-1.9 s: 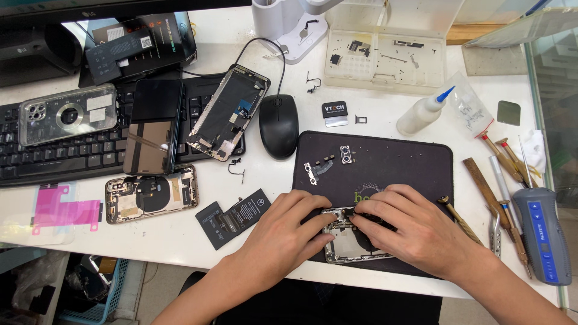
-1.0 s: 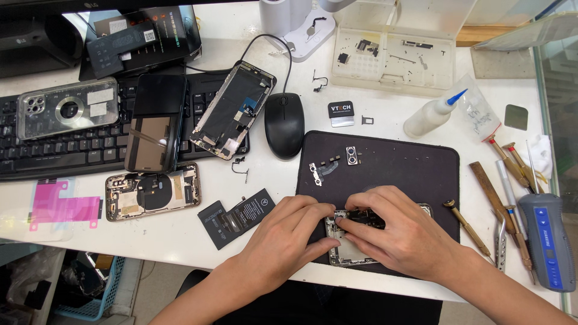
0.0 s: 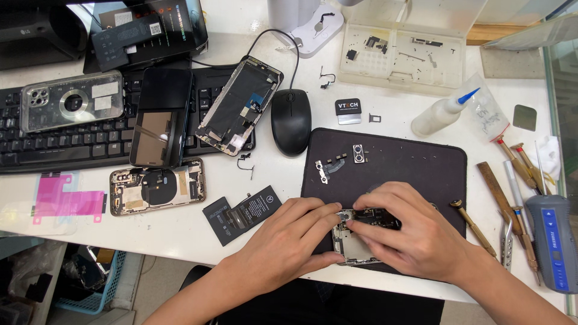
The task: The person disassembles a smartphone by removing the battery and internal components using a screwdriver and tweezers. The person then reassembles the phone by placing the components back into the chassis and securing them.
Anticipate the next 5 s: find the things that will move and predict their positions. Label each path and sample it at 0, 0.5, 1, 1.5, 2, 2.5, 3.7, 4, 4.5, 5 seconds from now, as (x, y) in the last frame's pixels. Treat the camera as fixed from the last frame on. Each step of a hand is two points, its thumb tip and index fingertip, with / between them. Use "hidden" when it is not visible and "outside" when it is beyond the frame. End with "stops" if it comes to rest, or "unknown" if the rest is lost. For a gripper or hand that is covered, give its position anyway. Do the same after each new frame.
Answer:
left hand: (339, 263)/(338, 218) (336, 260)/(337, 215) (335, 260)/(335, 219) (336, 263)/(336, 218) (336, 263)/(337, 216) (337, 263)/(333, 221) (343, 274)/(347, 227) (346, 272)/(356, 221) stops
right hand: (365, 240)/(351, 223) (362, 245)/(349, 225) (357, 242)/(345, 223) (360, 234)/(347, 221) (350, 236)/(343, 220) (351, 240)/(345, 226) (384, 235)/(372, 215) (383, 233)/(372, 216) (390, 239)/(386, 217) (402, 232)/(395, 216)

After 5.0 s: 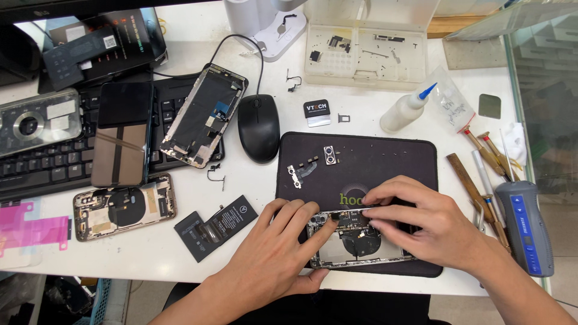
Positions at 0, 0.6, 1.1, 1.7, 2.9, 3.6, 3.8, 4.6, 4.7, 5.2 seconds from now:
left hand: (321, 274)/(330, 223) (324, 274)/(331, 223) (327, 274)/(329, 226) (329, 272)/(329, 223) (326, 274)/(329, 223) (328, 275)/(345, 239) stops
right hand: (375, 229)/(367, 212) (371, 237)/(372, 218) (370, 239)/(365, 225) (380, 246)/(367, 227) (382, 249)/(368, 228) (384, 257)/(380, 240) (383, 256)/(380, 241) stops

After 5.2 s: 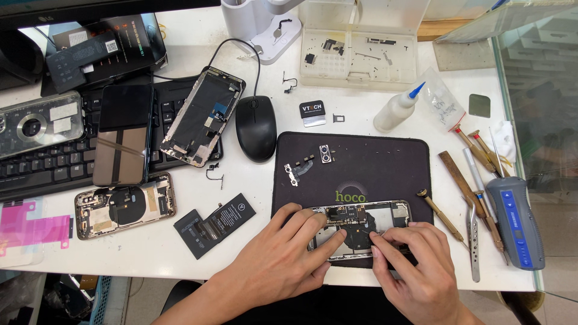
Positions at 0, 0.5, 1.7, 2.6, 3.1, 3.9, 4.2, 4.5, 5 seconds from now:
left hand: (322, 268)/(339, 234) (321, 265)/(337, 231) (327, 266)/(324, 217) (333, 264)/(330, 214) (334, 266)/(329, 218) (326, 271)/(318, 214) (326, 272)/(318, 210) stops
right hand: (374, 247)/(375, 234) (347, 240)/(342, 223) (347, 232)/(334, 212) (366, 226)/(353, 209) (364, 229)/(353, 211) (346, 233)/(335, 219) (344, 238)/(335, 221) (345, 244)/(336, 223) (340, 245)/(334, 229)

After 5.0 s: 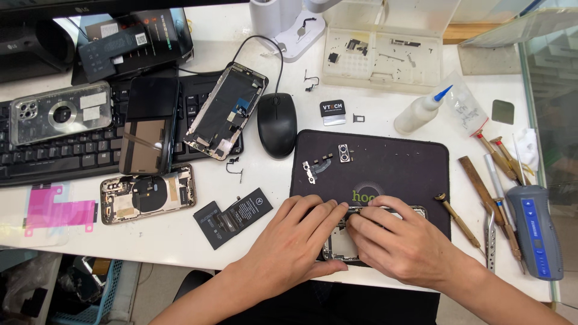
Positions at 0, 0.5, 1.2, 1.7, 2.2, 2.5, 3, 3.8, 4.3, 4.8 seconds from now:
left hand: (343, 271)/(342, 205) (342, 271)/(340, 207) (342, 271)/(341, 217) (342, 272)/(336, 232) (343, 271)/(343, 226) (342, 271)/(346, 226) (343, 272)/(350, 225) (348, 272)/(346, 220) (352, 268)/(347, 229) (356, 269)/(367, 220)
right hand: (359, 245)/(355, 229) (359, 238)/(350, 225) (367, 239)/(354, 223) (363, 233)/(351, 216) (364, 231)/(351, 213) (364, 231)/(352, 215) (366, 230)/(355, 214) (385, 220)/(374, 205) (375, 215)/(366, 199) (388, 207)/(378, 198)

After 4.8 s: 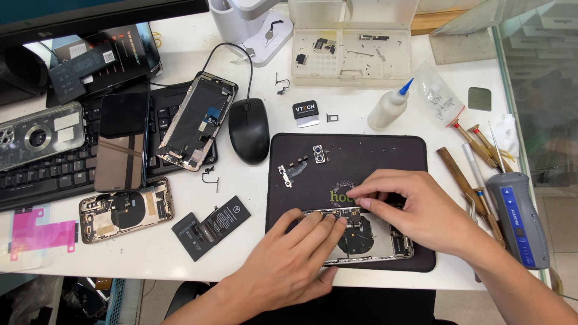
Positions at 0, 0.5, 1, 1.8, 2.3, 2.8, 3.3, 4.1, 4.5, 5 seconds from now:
brass precision screwdriver: (435, 210) (435, 210) (435, 210) (435, 210) (435, 210) (442, 216) (449, 222) (433, 222) stops
open phone chassis with logic board: (357, 235) (359, 233) (358, 231) (354, 231) (354, 231) (355, 235) (358, 240) (341, 246) (337, 242) (338, 239)
left hand: (331, 270)/(338, 219) (345, 274)/(343, 215) (345, 273)/(343, 215) (344, 272)/(341, 214) (344, 271)/(340, 213) (344, 273)/(342, 216) (343, 278)/(343, 218) (304, 288)/(296, 191) (304, 283)/(294, 188) (304, 283)/(296, 188)
right hand: (362, 203)/(352, 195) (360, 210)/(348, 195) (360, 210)/(351, 196) (374, 242)/(361, 220) (373, 245)/(361, 221) (397, 227)/(390, 204) (466, 243)/(463, 224) (319, 254)/(308, 240) (325, 249)/(312, 234) (310, 250)/(295, 233)

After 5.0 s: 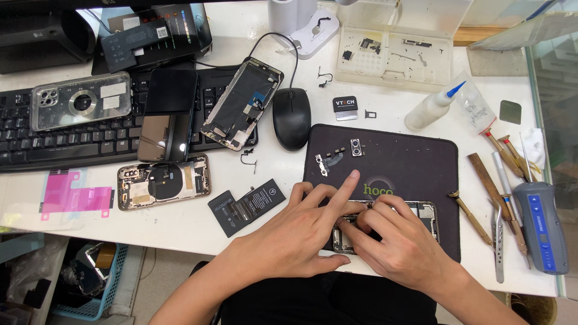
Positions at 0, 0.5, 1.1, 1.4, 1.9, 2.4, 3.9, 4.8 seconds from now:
brass precision screwdriver: (471, 218) (471, 218) (479, 218) (425, 237) (377, 224) (370, 224) stops
left hand: (346, 267)/(352, 174) (345, 267)/(353, 178) (349, 266)/(356, 181) (345, 263)/(351, 178) (338, 261)/(347, 178) stops
right hand: (351, 237)/(341, 218) (369, 252)/(361, 230) (475, 219)/(482, 209) (424, 239)/(444, 228) (358, 226)/(396, 203) (354, 225)/(384, 205) (354, 224)/(381, 204) (353, 225)/(381, 212)

